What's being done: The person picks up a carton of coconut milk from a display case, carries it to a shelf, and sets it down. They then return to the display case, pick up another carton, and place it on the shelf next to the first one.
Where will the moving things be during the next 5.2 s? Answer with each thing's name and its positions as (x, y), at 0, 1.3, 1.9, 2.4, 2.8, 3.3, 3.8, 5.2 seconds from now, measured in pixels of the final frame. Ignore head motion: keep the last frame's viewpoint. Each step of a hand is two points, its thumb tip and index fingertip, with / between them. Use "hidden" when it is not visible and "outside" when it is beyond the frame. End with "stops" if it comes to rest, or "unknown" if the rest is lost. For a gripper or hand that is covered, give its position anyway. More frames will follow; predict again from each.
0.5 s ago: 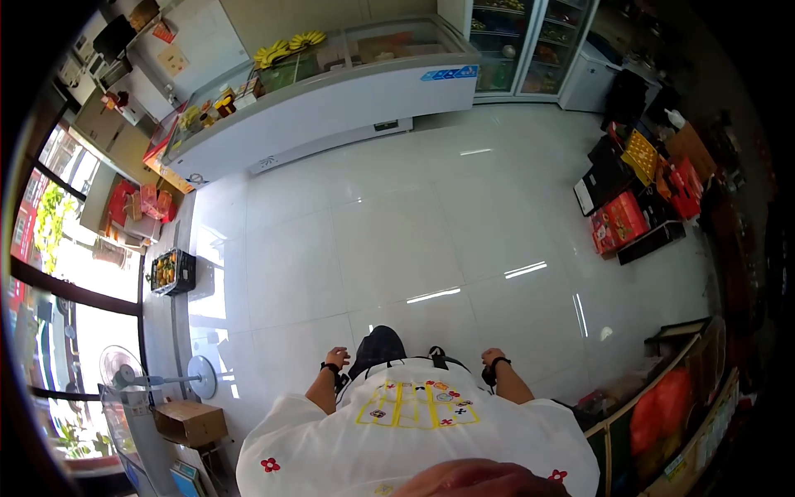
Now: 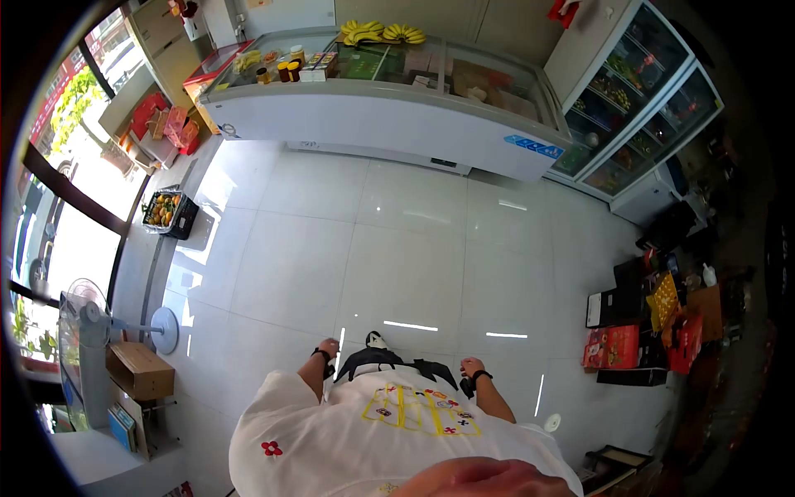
blue and red coconut milk carton: (324, 66) (324, 66) (324, 66) (327, 65) (328, 72) (332, 80) (325, 107) (309, 240)
left hand: (341, 343)/(343, 342) (327, 213)/(328, 216) (315, 107)/(314, 109) (320, 70)/(315, 81) (323, 79)/(310, 90) (320, 79)/(316, 95) (311, 106)/(322, 118) (336, 250)/(334, 241)
right hand: (461, 357)/(460, 359) (398, 148)/(398, 152) (343, 60)/(341, 59) (328, 50)/(330, 54) (325, 57)/(331, 61) (330, 67)/(336, 70) (316, 95)/(322, 99) (278, 248)/(283, 247)

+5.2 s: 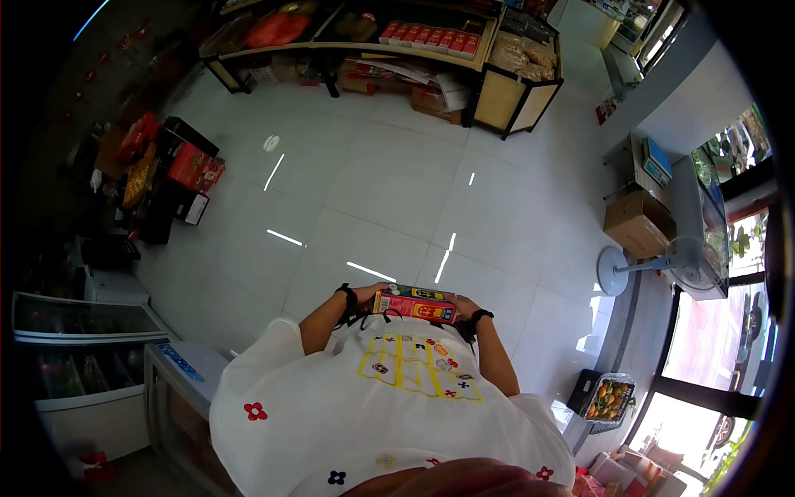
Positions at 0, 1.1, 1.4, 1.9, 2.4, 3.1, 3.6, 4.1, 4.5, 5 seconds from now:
blue and red coconut milk carton: (414, 303) (416, 162) (408, 122) (400, 69) (403, 56) (386, 42) (400, 39) (406, 38) (420, 24) (437, 24)
left hand: (385, 286)/(388, 301) (386, 142)/(382, 156) (380, 107)/(379, 124) (378, 50)/(383, 63) (383, 40)/(386, 49) (369, 25)/(369, 36) (383, 19)/(380, 30) (388, 21)/(387, 30) (406, 11)/(409, 21) (428, 16)/(431, 24)
right hand: (446, 291)/(444, 299) (435, 145)/(446, 157) (424, 100)/(433, 113) (418, 55)/(417, 64) (422, 48)/(420, 53) (406, 34)/(408, 42) (422, 36)/(422, 41) (426, 34)/(427, 40) (437, 16)/(444, 22) (435, 15)/(443, 24)

